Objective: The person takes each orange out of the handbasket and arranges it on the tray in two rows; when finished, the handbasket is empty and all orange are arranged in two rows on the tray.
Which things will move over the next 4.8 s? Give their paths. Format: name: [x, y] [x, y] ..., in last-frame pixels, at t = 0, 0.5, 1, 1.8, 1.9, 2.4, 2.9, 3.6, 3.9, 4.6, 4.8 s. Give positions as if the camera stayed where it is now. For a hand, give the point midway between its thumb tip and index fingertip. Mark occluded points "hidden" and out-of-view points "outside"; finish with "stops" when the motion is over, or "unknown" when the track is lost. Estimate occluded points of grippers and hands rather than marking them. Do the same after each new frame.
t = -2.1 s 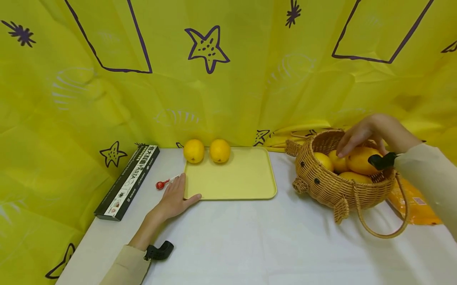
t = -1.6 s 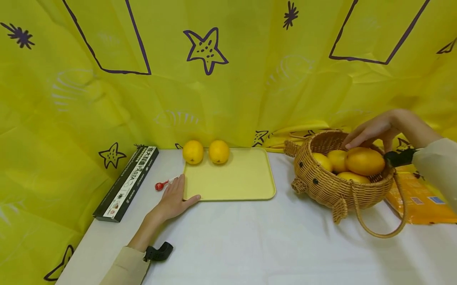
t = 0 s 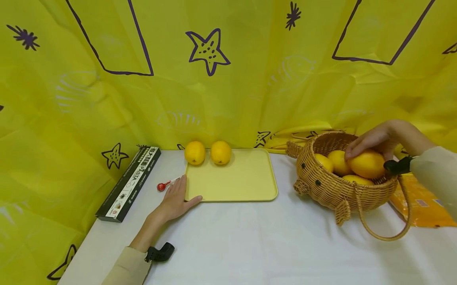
orange: [368, 165] [365, 159] [337, 134] [273, 146] [266, 149] [250, 153] [243, 153] [240, 150] [236, 148] [237, 141] [236, 144]
right hand: [352, 159] [352, 153] [334, 126] [273, 140] [267, 145] [251, 149] [244, 149] [242, 144] [239, 138] stops

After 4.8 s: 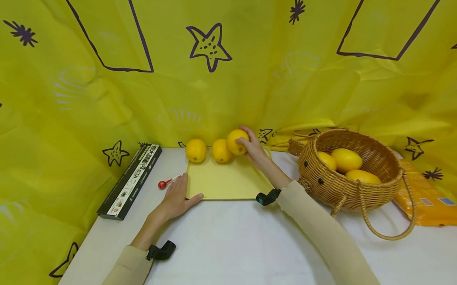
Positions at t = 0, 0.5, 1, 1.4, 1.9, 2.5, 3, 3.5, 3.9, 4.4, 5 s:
right hand: [241, 133] [236, 138] [236, 139] [237, 140] [238, 138] [244, 137] [244, 137] [247, 138] [252, 139] [271, 154] [314, 166]

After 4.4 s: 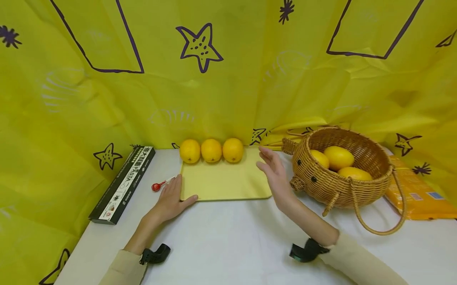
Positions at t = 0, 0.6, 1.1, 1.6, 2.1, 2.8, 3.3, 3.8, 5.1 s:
orange: [319, 159] [319, 159] [319, 159] [319, 159] [319, 159] [319, 159] [322, 162] [322, 162] [332, 155]
right hand: [264, 153] [307, 164] [318, 142] [329, 122] [324, 136] [314, 144] [312, 150] [312, 150] [327, 148]

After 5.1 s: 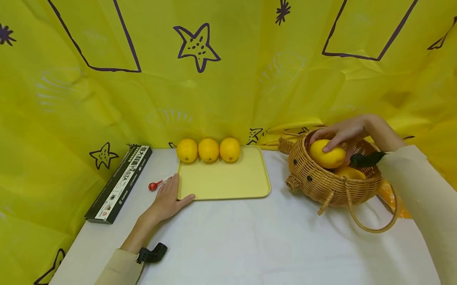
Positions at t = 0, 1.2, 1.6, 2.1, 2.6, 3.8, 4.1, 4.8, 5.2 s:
orange: [327, 154] [319, 162] [319, 161] [332, 138] [302, 130] [249, 129] [248, 129] [252, 141] [250, 146]
right hand: [322, 148] [305, 161] [308, 159] [326, 131] [306, 117] [252, 118] [250, 118] [254, 134] [251, 140]

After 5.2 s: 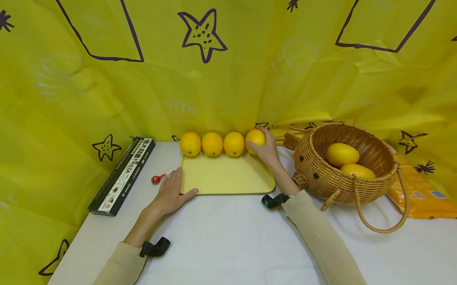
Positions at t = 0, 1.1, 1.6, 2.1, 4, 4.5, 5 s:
right hand: [256, 135] [257, 137] [257, 137] [263, 116] unknown

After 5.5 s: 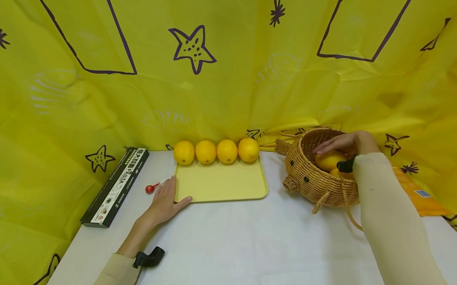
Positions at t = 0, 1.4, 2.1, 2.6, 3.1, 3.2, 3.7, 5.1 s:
orange: [331, 161] [326, 149] [314, 145] [279, 166] [261, 173] [254, 175] [230, 174] [179, 171]
right hand: [320, 153] [321, 143] [321, 135] [287, 153] [263, 169] [256, 170] [231, 166] [178, 164]

